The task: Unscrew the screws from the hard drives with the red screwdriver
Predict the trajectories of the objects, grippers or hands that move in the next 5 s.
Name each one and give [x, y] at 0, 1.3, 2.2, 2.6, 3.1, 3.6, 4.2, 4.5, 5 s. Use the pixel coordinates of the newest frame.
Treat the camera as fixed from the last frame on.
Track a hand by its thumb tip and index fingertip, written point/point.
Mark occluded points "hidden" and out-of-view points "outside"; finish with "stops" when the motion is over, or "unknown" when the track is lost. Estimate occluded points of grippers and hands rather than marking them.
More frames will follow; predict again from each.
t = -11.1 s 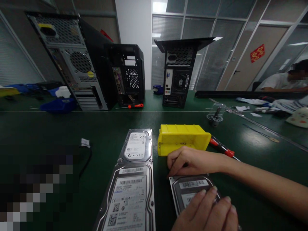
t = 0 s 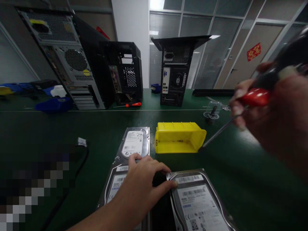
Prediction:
large red and black screwdriver: hidden [189, 120] [166, 122] [171, 118] hidden hidden hidden [184, 118] [187, 115]
left hand: [175, 184]/[172, 177] [173, 182]/[171, 175] [166, 173]/[171, 174] [166, 174]/[170, 173] [171, 181]/[176, 174] [165, 176]/[173, 175] [168, 177]/[172, 174] [165, 174]/[171, 176] [164, 175]/[172, 174]

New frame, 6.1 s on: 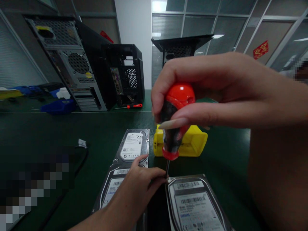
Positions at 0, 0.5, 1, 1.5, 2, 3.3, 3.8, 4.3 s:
left hand: [161, 179]/[169, 180] [161, 179]/[170, 181] [160, 180]/[169, 178] [165, 183]/[171, 177] [174, 199]/[173, 179] [163, 176]/[167, 181] [164, 175]/[167, 182] [166, 173]/[167, 180]

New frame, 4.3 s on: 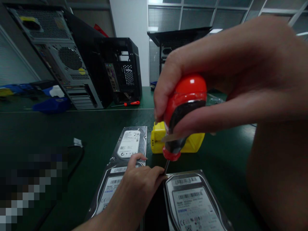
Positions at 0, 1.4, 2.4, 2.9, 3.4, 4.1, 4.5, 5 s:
left hand: [164, 171]/[165, 177] [165, 177]/[167, 179] [164, 176]/[169, 169] [165, 175]/[169, 166] [165, 175]/[169, 171] [162, 175]/[167, 174] [160, 176]/[166, 173] [158, 175]/[166, 172]

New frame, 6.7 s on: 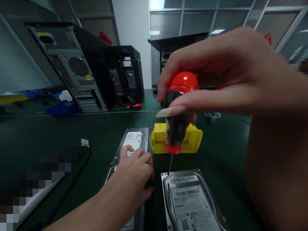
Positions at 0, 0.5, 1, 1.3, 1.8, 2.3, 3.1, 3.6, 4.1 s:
left hand: [147, 183]/[152, 185] [147, 182]/[150, 181] [157, 172]/[156, 181] [149, 177]/[155, 186] [151, 177]/[161, 183] [149, 179]/[156, 173] [154, 170]/[153, 169] [160, 176]/[164, 176] [162, 175]/[162, 176]

